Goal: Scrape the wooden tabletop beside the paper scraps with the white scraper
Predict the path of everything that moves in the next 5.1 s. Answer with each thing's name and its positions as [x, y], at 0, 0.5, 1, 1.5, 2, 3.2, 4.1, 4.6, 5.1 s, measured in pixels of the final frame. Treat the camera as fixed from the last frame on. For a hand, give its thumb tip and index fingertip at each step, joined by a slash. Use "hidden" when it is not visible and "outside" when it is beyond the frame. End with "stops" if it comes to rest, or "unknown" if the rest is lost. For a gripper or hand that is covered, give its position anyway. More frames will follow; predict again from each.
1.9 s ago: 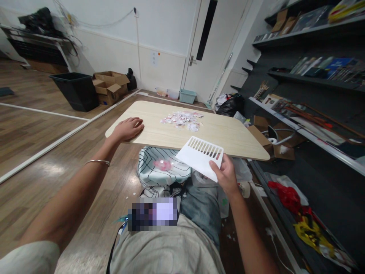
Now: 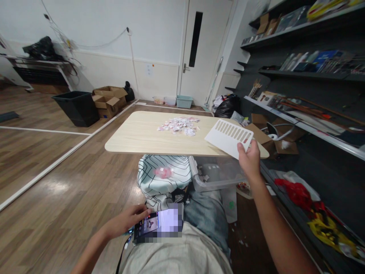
white slotted plastic scraper: [229, 137] [225, 133] [217, 131] [204, 133] [192, 131] [191, 137] [189, 139] [192, 139] [189, 143]
right hand: [235, 141]/[242, 141] [229, 139]/[236, 135] [220, 138]/[222, 137] [209, 136]/[210, 135] [199, 134]/[203, 138] [194, 145]/[197, 143] [197, 142]/[192, 135] [189, 139]/[192, 139] [192, 147]/[193, 146]

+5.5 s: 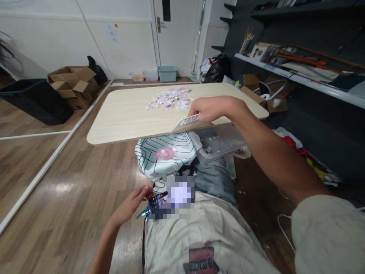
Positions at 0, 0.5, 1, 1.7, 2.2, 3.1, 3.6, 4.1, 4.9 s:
white slotted plastic scraper: [188, 123] [200, 117] [203, 114] stops
black smartphone with lit screen: [171, 199] [171, 208] [163, 226] [139, 201] [137, 179] [143, 168] [143, 164] stops
left hand: [151, 186]/[155, 195] [162, 206]/[163, 195] [152, 231]/[154, 218] [120, 204]/[141, 196] [122, 178]/[134, 174] [148, 181]/[132, 168] [160, 170]/[136, 161] [162, 169]/[138, 160] [133, 167]/[133, 163]
right hand: [194, 124]/[196, 124] [208, 116]/[206, 120] [207, 111]/[207, 115] [214, 107]/[212, 113] [210, 111]/[209, 113] [210, 113]/[206, 117] [209, 114]/[210, 114] [210, 112]/[210, 114] [207, 114]/[210, 113]

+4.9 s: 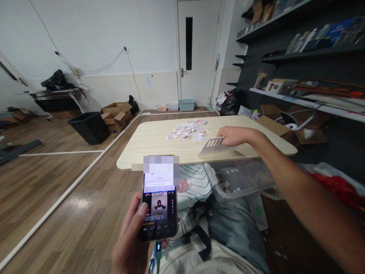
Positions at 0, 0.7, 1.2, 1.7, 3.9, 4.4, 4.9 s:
white slotted plastic scraper: [215, 146] [215, 146] [215, 147] [217, 145] [207, 145] [234, 153] [242, 139]
black smartphone with lit screen: [159, 199] [161, 199] [161, 202] [167, 228] hidden hidden [175, 244]
left hand: [148, 200]/[148, 194] [147, 198]/[159, 186] [148, 198]/[158, 184] [174, 217]/[167, 203] unknown
right hand: [221, 147]/[225, 147] [221, 147]/[224, 147] [220, 147]/[225, 146] [223, 146]/[226, 145] [217, 142]/[214, 140] [245, 147]/[232, 150] [249, 137]/[247, 137]

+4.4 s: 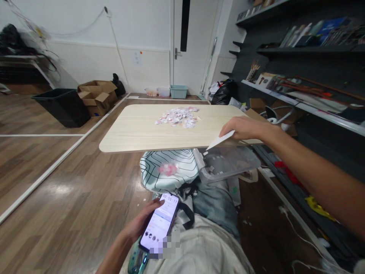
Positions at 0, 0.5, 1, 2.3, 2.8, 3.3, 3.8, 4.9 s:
white slotted plastic scraper: [221, 140] [230, 127] [229, 125] stops
right hand: [232, 135]/[220, 137] [237, 126]/[235, 125] [234, 121]/[236, 121] [234, 121]/[235, 121] [234, 121]/[233, 120] stops

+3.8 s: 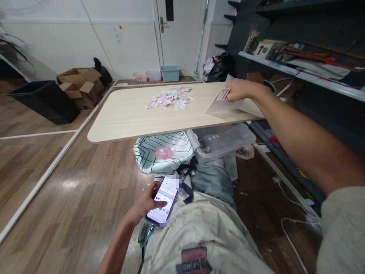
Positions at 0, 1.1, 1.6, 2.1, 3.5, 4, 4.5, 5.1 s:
left hand: [169, 203]/[162, 188] [170, 208]/[166, 186] [165, 204]/[167, 186] [164, 194]/[165, 187] [151, 207]/[163, 187] [160, 206]/[165, 188] [163, 195]/[165, 189] [156, 207]/[164, 188]

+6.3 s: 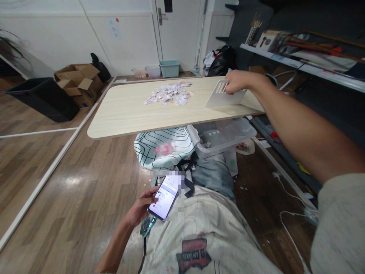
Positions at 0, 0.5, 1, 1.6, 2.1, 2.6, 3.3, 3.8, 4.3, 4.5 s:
left hand: [159, 201]/[165, 188] [161, 196]/[165, 187] [163, 197]/[166, 189] [159, 197]/[164, 187] [156, 197]/[163, 187] [157, 202]/[164, 188] [171, 198]/[165, 192] [155, 204]/[164, 189] [160, 197]/[165, 188] [158, 199]/[164, 188]

